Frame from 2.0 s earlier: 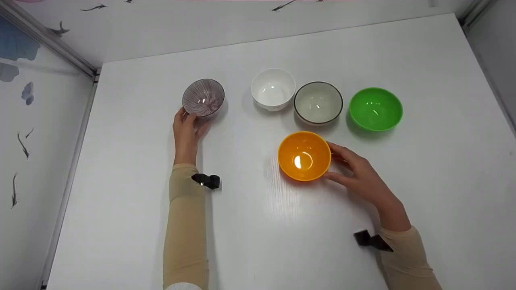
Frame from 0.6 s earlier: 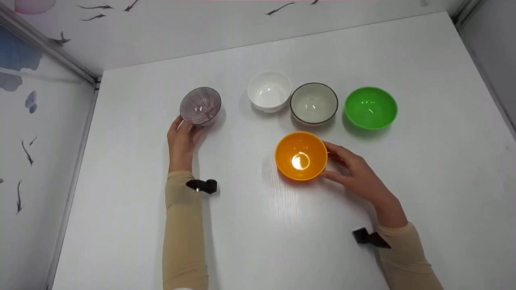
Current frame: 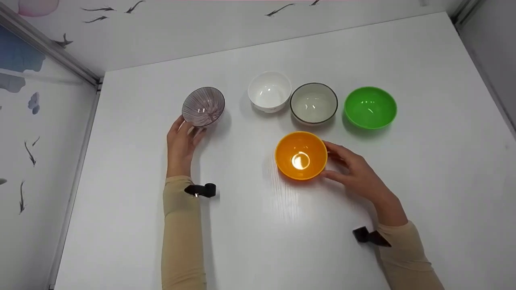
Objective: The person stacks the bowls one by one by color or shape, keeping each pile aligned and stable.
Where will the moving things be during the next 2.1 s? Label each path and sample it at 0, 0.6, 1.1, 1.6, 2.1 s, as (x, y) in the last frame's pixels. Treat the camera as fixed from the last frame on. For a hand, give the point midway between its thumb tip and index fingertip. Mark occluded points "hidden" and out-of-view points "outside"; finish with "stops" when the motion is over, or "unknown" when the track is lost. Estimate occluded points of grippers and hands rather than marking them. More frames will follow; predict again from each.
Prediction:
purple striped bowl: (203, 107) (219, 111) (235, 113) (250, 117) (262, 119)
left hand: (195, 118) (209, 121) (223, 122) (235, 124) (246, 124)
right hand: (322, 159) (323, 158) (328, 157) (328, 148) (321, 141)

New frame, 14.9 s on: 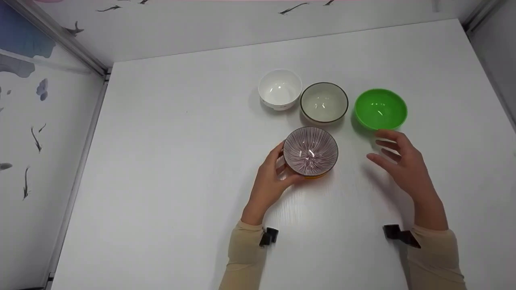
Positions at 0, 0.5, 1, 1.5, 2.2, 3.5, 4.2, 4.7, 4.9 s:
right hand: (375, 145) (387, 139) (396, 136) (402, 133) (405, 128) (398, 123) (398, 121) stops

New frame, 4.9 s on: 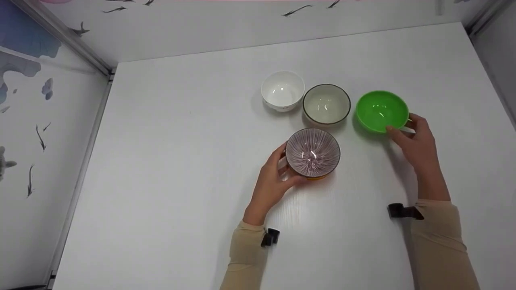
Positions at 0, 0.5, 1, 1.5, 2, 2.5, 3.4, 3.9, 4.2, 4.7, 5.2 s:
green plastic bowl: (382, 112) (380, 111) (381, 112) (381, 112) (380, 113) (380, 114) (378, 111) (373, 112) (371, 111) (368, 112) (362, 114)
right hand: (400, 121) (399, 119) (399, 119) (400, 118) (400, 120) (401, 121) (399, 118) (393, 118) (392, 118) (389, 117) (384, 116)

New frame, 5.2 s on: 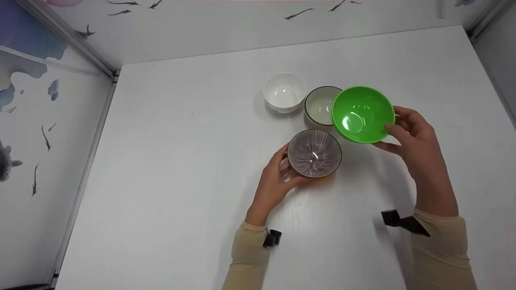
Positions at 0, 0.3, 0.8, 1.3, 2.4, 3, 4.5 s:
green plastic bowl: (364, 115) (358, 116) (347, 120) (336, 128) (321, 143) (318, 144) (315, 150)
left hand: (303, 161) (303, 161) (302, 162) (302, 161) (304, 150) (304, 152) unknown
right hand: (386, 118) (382, 119) (370, 121) (360, 128) (345, 137) (337, 145) (331, 156)

